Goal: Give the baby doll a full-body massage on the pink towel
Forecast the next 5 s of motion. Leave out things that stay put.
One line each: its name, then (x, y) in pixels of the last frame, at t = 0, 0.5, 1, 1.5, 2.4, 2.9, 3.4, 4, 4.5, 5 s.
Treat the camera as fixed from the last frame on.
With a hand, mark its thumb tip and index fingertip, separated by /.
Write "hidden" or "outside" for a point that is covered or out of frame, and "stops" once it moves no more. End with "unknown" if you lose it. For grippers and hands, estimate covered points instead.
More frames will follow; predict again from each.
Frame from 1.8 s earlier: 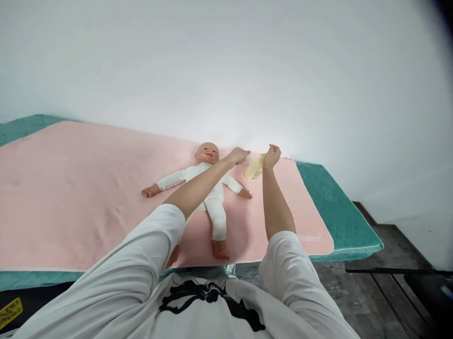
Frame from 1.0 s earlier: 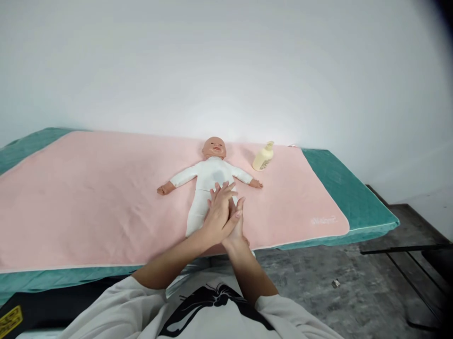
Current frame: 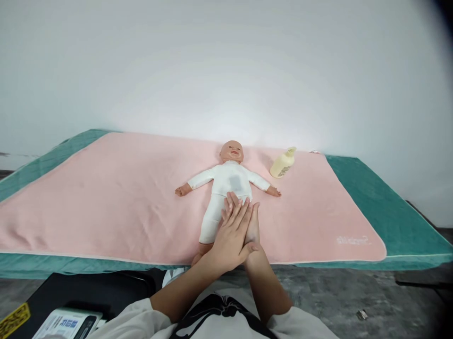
left hand: (259, 242)/(251, 205) (229, 195)/(235, 182) (224, 179)/(228, 170) (230, 188)/(237, 181) (237, 184)/(243, 176) (221, 171)/(223, 163) (220, 170)/(223, 165) (220, 170)/(222, 165) (229, 177)/(232, 167) (238, 191)/(243, 184)
right hand: (242, 212)/(243, 190) (259, 185)/(240, 179) (232, 189)/(224, 183) (233, 179)/(231, 168) (247, 177)/(243, 167) (239, 185)/(229, 181) (228, 181)/(226, 174) (239, 177)/(234, 171) (248, 177)/(245, 174) (248, 177)/(245, 174)

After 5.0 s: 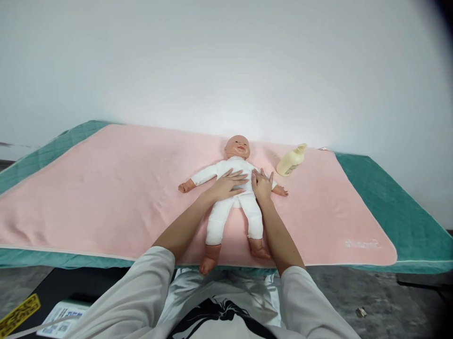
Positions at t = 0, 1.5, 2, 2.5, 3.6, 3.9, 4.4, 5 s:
left hand: (245, 190)/(250, 182) (222, 170)/(223, 162) (222, 171)/(223, 163) (222, 171)/(224, 163) (240, 186)/(246, 180) (232, 175)/(233, 165) (220, 171)/(222, 162) (221, 171)/(223, 163)
right hand: (254, 175)/(251, 172) (239, 178)/(235, 179) (241, 173)/(237, 165) (247, 172)/(244, 166) (254, 171)/(250, 165) (249, 178)/(241, 173) (244, 188)/(236, 191) (234, 183)/(231, 169)

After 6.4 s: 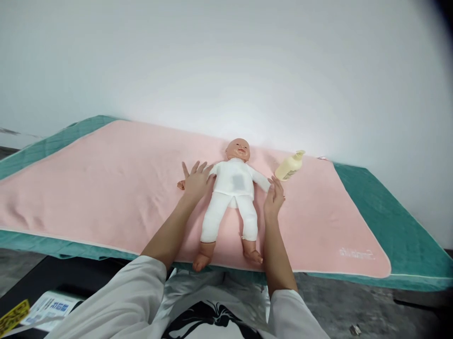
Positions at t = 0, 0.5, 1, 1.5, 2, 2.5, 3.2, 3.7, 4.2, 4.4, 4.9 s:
left hand: (211, 174)/(213, 166) (177, 179)/(174, 179) (186, 188)/(179, 184) (183, 163)/(181, 162) stops
right hand: (273, 187)/(268, 178) (282, 198)/(284, 198) (281, 191)/(285, 192) (281, 182)/(279, 182) (284, 185)/(284, 182) stops

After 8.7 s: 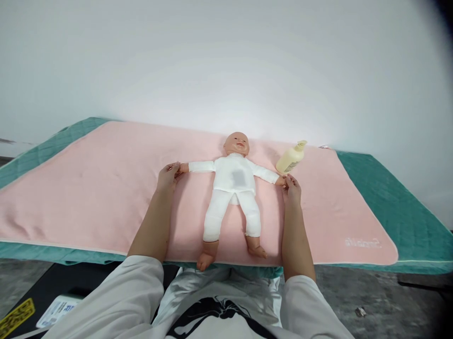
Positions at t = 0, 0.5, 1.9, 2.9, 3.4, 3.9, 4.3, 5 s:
left hand: (178, 164)/(178, 166) (176, 163)/(178, 165) (179, 164)/(179, 164) (182, 166)/(179, 164) (181, 161)/(179, 162) (201, 163)/(191, 157) (230, 181)/(230, 175) (230, 182)/(234, 175)
right hand: (286, 176)/(288, 175) (288, 176)/(288, 176) (285, 177)/(288, 176) (285, 175)/(287, 175) (288, 175)/(296, 175) (274, 174)/(286, 168) (244, 192)/(243, 186) (243, 195)/(242, 187)

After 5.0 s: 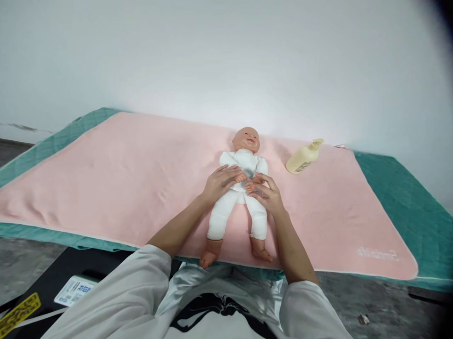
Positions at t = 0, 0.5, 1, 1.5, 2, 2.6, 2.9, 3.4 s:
left hand: (237, 180)/(242, 173) (194, 154)/(190, 150) (187, 154)/(188, 157) (191, 152)/(189, 152) (236, 181)/(238, 174) (238, 184)/(243, 179) (235, 181)/(236, 170) (189, 152)/(189, 153)
right hand: (250, 194)/(249, 186) (302, 175)/(304, 170) (302, 175)/(300, 177) (301, 174)/(306, 171) (257, 189)/(254, 183) (249, 192)/(245, 190) (261, 184)/(263, 177) (304, 177)/(301, 173)

